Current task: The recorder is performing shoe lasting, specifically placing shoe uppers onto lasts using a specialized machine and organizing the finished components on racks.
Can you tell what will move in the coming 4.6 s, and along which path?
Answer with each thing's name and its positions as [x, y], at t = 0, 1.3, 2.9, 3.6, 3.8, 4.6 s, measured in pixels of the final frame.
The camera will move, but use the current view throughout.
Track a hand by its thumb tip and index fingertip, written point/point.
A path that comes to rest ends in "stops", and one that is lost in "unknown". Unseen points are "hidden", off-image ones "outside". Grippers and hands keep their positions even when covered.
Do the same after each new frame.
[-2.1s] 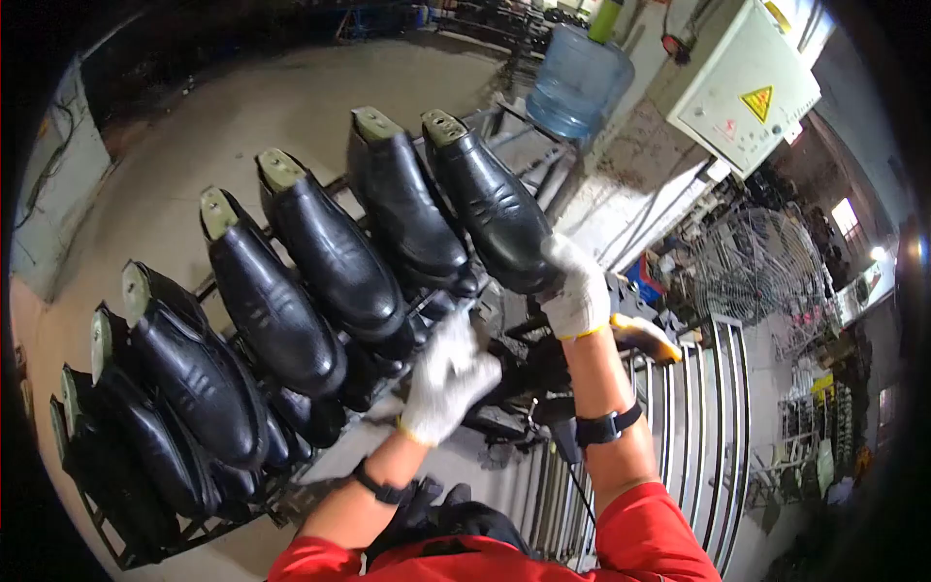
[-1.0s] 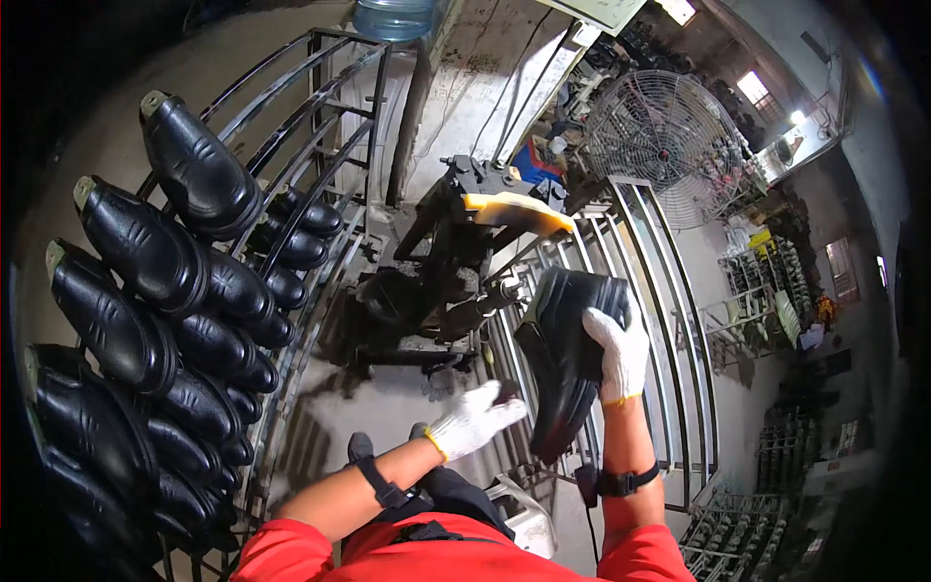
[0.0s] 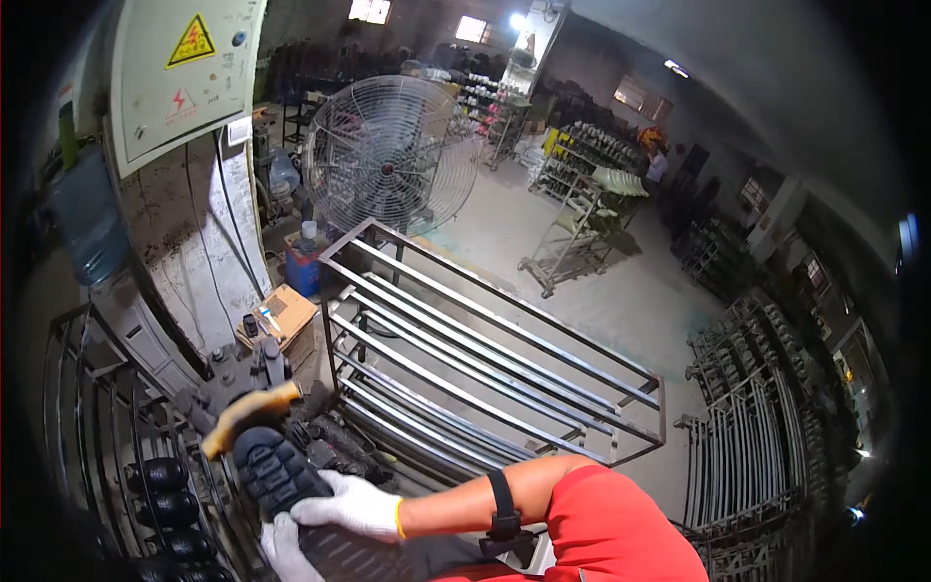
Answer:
black leather shoe: [313, 509] [337, 482] [234, 542] [54, 423] stops
green shoe last: hidden hidden [295, 514] [318, 452] [370, 419] hidden
left hand: [289, 515]/[297, 507] [374, 520]/[319, 508] outside [327, 507]/[311, 481] [398, 492]/[363, 473] [149, 518]/[121, 519]
right hand: [298, 510]/[297, 494] [363, 509]/[348, 485] [218, 523]/[210, 515] [328, 457]/[308, 395] [386, 427]/[375, 394] unknown

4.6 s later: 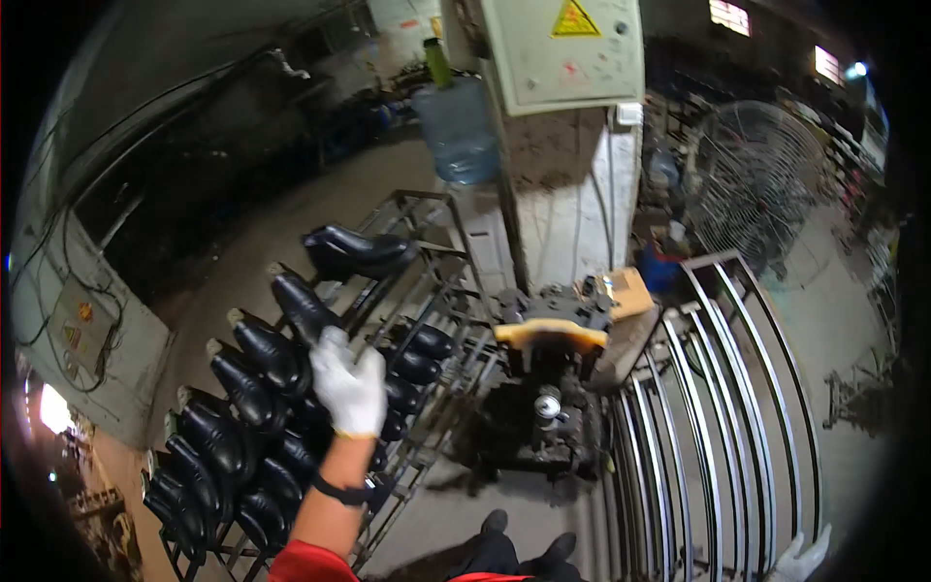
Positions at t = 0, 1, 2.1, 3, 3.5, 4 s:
black leather shoe: [304, 308] [545, 469] [548, 455] stops
left hand: [386, 356]/[357, 341] [529, 506]/[533, 492] [519, 434]/[521, 406] [531, 489]/[537, 480] [551, 497]/[538, 455] [552, 496]/[524, 455]

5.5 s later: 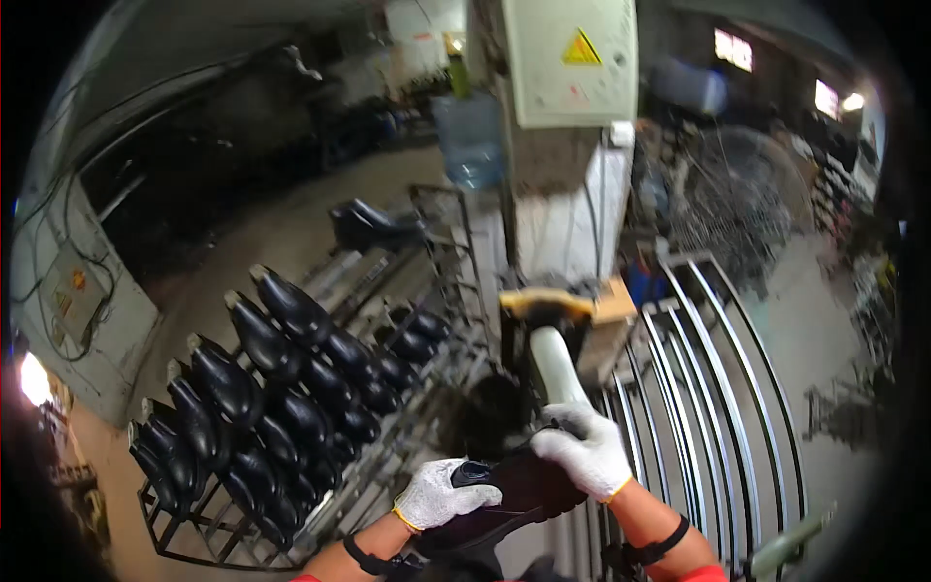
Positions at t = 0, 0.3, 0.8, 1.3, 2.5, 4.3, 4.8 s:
black leather shoe: [502, 495] [341, 287] [341, 256] stops
black leather shoe: [292, 307] [292, 307] [293, 317] [307, 336] [583, 401] [534, 393] [528, 416]
green shoe last: [557, 374] [557, 380] [548, 382] [625, 367] [778, 487] stops
left hand: [490, 492]/[479, 477] [333, 270]/[320, 281] [291, 283]/[258, 295] [291, 312]/[298, 303] [559, 461]/[559, 451] [509, 425]/[516, 424] [486, 444]/[510, 434]
right hand: [549, 437]/[561, 412] [538, 389]/[578, 352] [541, 388]/[574, 352] [634, 386]/[632, 353] [588, 391]/[622, 356] [534, 414]/[542, 394] [525, 460]/[569, 424]

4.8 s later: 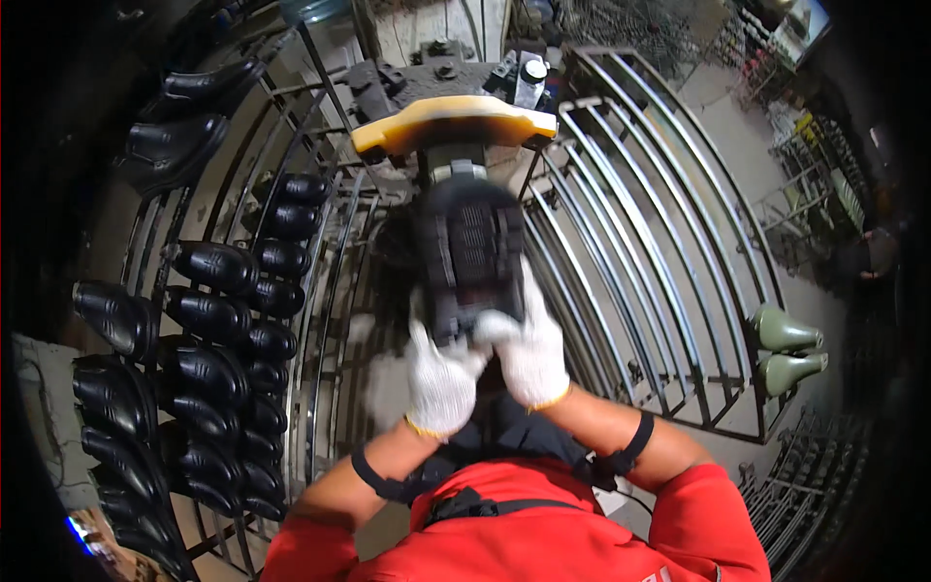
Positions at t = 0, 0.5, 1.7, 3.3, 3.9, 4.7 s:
black leather shoe: [470, 269] [387, 393] [124, 237] stops
black leather shoe: [116, 320] [116, 320] [116, 320] hidden [126, 316] [526, 234]
green shoe last: hidden [487, 239] [470, 247] [778, 275] stops
left hand: [419, 322]/[445, 295] [374, 420]/[378, 400] [177, 245]/[167, 253] unknown
right hand: [480, 328]/[520, 262] [436, 449]/[401, 414] [454, 230]/[487, 146] [472, 229]/[477, 183] [405, 311]/[404, 280] [522, 191]/[542, 144]

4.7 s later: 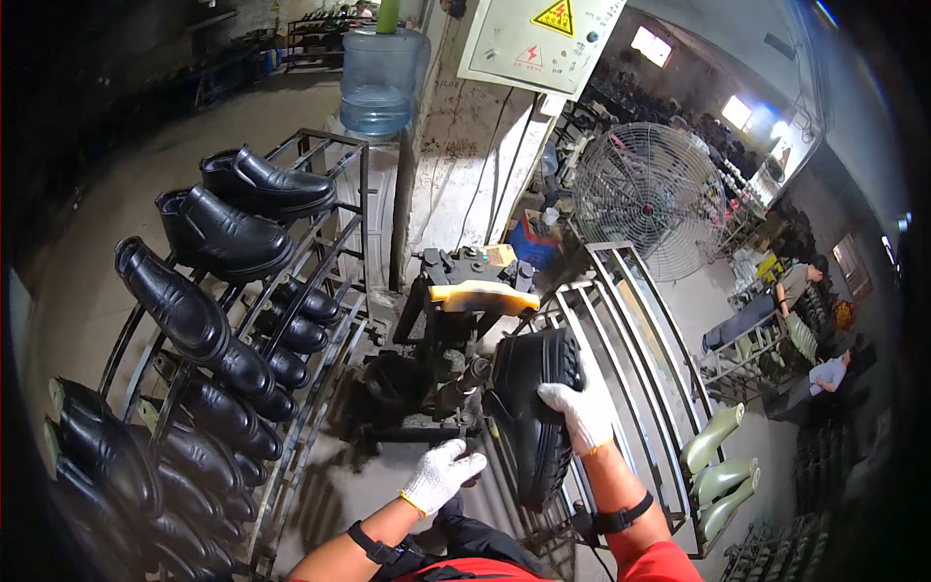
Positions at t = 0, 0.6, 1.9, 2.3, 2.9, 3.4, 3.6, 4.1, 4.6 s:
black leather shoe: [532, 415] [493, 403] [494, 379] [497, 407] [530, 411] [539, 409] [530, 407] [528, 408] [565, 510]
left hand: [480, 461]/[474, 455] [467, 386]/[469, 377] [470, 446]/[474, 426] [499, 453]/[496, 428] [548, 462]/[493, 425] [573, 465]/[516, 423] [564, 462]/[497, 425] [565, 480]/[518, 443] [529, 528]/[537, 507]
right hand: [543, 390]/[558, 350] [508, 378]/[517, 354] [499, 437]/[497, 419] [496, 379]/[517, 345] [506, 344]/[494, 313] [503, 353]/[514, 332] [493, 354]/[505, 337] [530, 383]/[535, 367] [581, 534]/[597, 474]

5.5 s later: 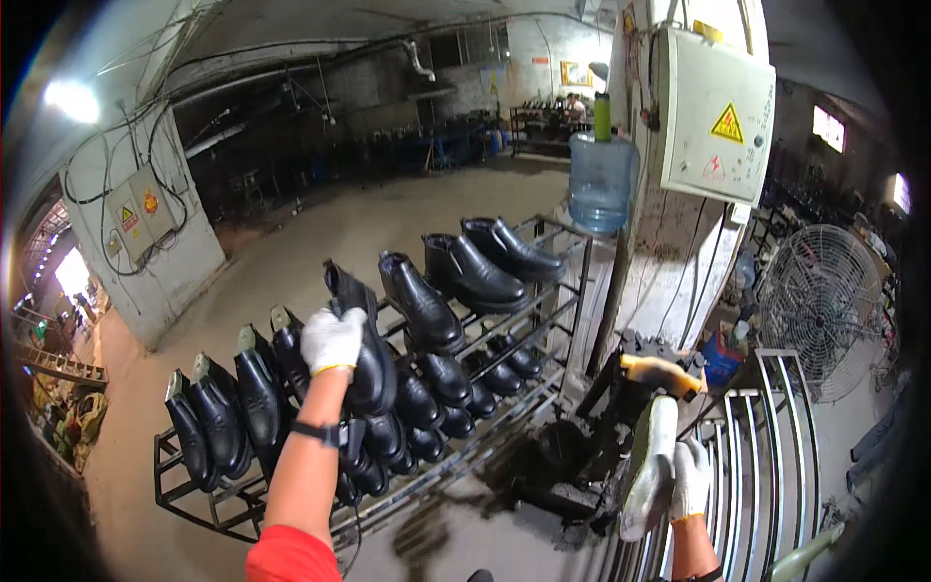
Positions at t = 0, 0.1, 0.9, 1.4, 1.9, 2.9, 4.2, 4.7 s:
black leather shoe: [295, 359] [295, 359] [420, 428] [611, 518] [673, 496] [660, 452] [643, 469] [651, 474]
green shoe last: [649, 469] [647, 464] [694, 521] [803, 535] stops
green shoe last: [279, 319] [279, 319] [485, 423] [624, 465] hidden hidden hidden hidden
left hand: [354, 320]/[335, 328] [364, 317]/[336, 320] [551, 515]/[558, 485] [596, 497]/[606, 491] [616, 533]/[614, 526] [624, 437]/[627, 442] [608, 475]/[628, 489] [642, 491]/[633, 441]
right hand: [669, 451]/[678, 441] [648, 453]/[684, 420] [681, 528]/[680, 511] [783, 540]/[781, 534] [681, 480]/[712, 451] [649, 433]/[687, 404] [643, 483]/[648, 460] [640, 497]/[653, 479]

